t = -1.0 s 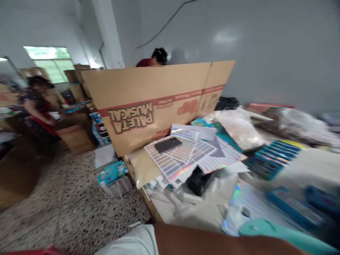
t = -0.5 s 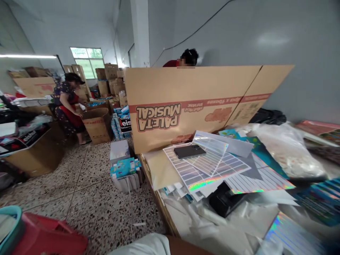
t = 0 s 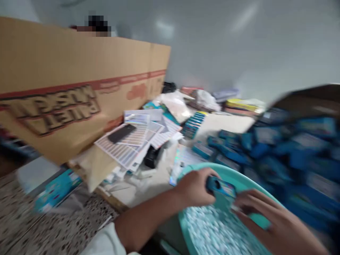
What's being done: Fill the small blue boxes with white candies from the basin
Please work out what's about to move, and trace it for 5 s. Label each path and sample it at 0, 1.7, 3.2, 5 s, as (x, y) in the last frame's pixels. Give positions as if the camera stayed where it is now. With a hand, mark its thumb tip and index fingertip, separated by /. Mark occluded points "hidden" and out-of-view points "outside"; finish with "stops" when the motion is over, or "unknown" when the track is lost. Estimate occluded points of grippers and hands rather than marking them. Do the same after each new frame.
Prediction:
small blue candy box: (221, 188) (179, 148) (176, 153) (176, 153)
small blue candy box: hidden hidden (213, 179) (206, 166)
teal basin of white candies: (228, 220) (249, 252) (231, 244) (231, 244)
left hand: (213, 197)/(221, 181) (181, 154)/(174, 145) (209, 188)/(204, 174) (208, 175)/(200, 162)
right hand: (230, 206)/(232, 212) (283, 216)/(267, 198) (223, 244)/(222, 244) (223, 188)/(214, 188)

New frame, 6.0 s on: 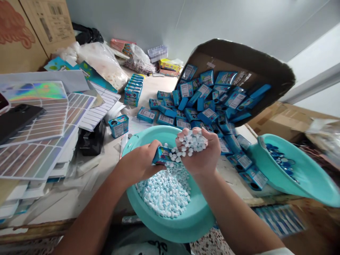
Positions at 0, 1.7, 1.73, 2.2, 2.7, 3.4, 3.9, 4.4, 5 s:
small blue candy box: (165, 155) (148, 133) (148, 133) (148, 135) (146, 135) (161, 156) stops
handful of white candies: hidden hidden hidden (150, 179) (168, 158) (193, 145) (184, 147) (182, 148) (174, 154)
left hand: (162, 166)/(157, 154) (152, 142)/(142, 132) (152, 142)/(142, 131) (151, 142)/(140, 133) (150, 142)/(139, 133) (160, 167)/(156, 152) stops
right hand: (202, 128)/(196, 133) (138, 166)/(133, 168) (139, 165)/(134, 168) (144, 160)/(131, 165) (167, 145)/(167, 145) (197, 131)/(198, 135) (198, 129)/(193, 136) (201, 127)/(198, 146) (198, 131)/(194, 139)

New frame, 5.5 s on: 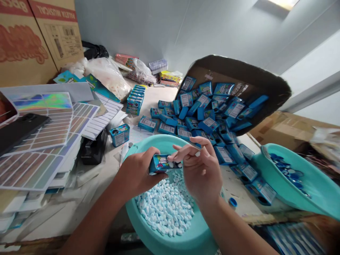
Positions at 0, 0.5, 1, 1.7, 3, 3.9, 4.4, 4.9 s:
small blue candy box: (164, 164) (163, 160) (162, 157) (160, 155) (117, 144) stops
small blue candy box: hidden hidden hidden hidden (200, 121) (149, 151) (140, 165) (114, 143)
teal basin of white candies: (171, 197) (171, 197) (171, 197) (171, 197) (171, 197) (171, 197) (178, 194) (189, 208)
left hand: (163, 174)/(157, 157) (162, 168)/(156, 154) (159, 162)/(155, 151) (157, 160)/(152, 149) (115, 148)/(109, 133) (150, 155)/(145, 142) (138, 165)/(129, 157) (115, 159)/(110, 147)
right hand: (202, 146)/(190, 141) (193, 148)/(159, 145) (167, 152)/(162, 149) (169, 149)/(165, 149) (194, 125)/(197, 118) (143, 177)/(141, 172) (211, 173)/(212, 163) (216, 179)/(205, 177)

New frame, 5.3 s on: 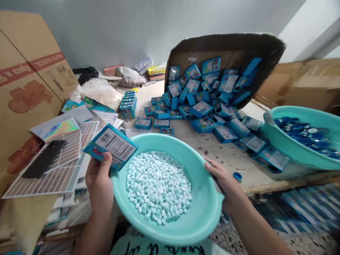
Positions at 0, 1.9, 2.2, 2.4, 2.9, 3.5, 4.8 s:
small blue candy box: (111, 147) (141, 138) (126, 136) (134, 142) (158, 156) (161, 160) (158, 162)
teal basin of white candies: (166, 188) (169, 175) stops
handful of white candies: hidden hidden hidden (162, 148) (176, 137) (174, 139) (161, 145)
left hand: (110, 146)/(109, 141) (146, 144)/(130, 138) (131, 141)/(122, 141) (128, 144)/(114, 137) (154, 161)/(148, 151) (155, 168)/(162, 157) (162, 165)/(160, 161)

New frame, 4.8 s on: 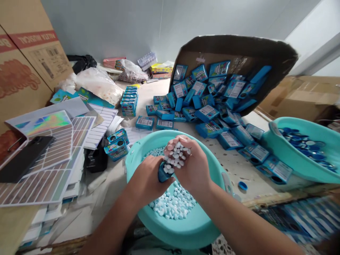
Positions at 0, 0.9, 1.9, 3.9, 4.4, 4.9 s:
small blue candy box: (165, 171) (164, 169) (157, 163) hidden (133, 156) (130, 151)
teal basin of white candies: (176, 188) (176, 188) (176, 188) hidden (183, 193) (172, 179)
handful of white candies: (176, 155) (169, 160) hidden hidden hidden hidden
left hand: (169, 175)/(167, 170) (168, 175)/(168, 165) (159, 164)/(160, 149) unknown
right hand: (178, 138)/(177, 143) (184, 134)/(164, 156) (162, 156)/(155, 162) (184, 155)/(182, 146) (227, 176)/(238, 159) (215, 167)/(223, 156)

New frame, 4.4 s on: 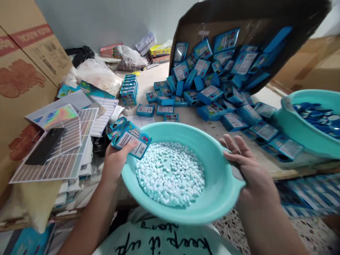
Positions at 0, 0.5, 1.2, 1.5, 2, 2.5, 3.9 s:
small blue candy box: (131, 140) (129, 137) (134, 152) (140, 150) (143, 147) (151, 143) (158, 149)
teal basin of white candies: (180, 172) (171, 161) (176, 163) stops
handful of white candies: hidden hidden hidden hidden hidden (176, 132) (159, 132)
left hand: (136, 143)/(130, 140) (139, 137)/(131, 134) (141, 153)/(131, 142) (140, 152)/(134, 140) (144, 150)/(139, 139) (152, 148)/(150, 135) (155, 154)/(160, 144)
right hand: (221, 154)/(234, 138) (211, 147)/(219, 136) (159, 139)/(159, 133) (139, 151)/(139, 153) unknown

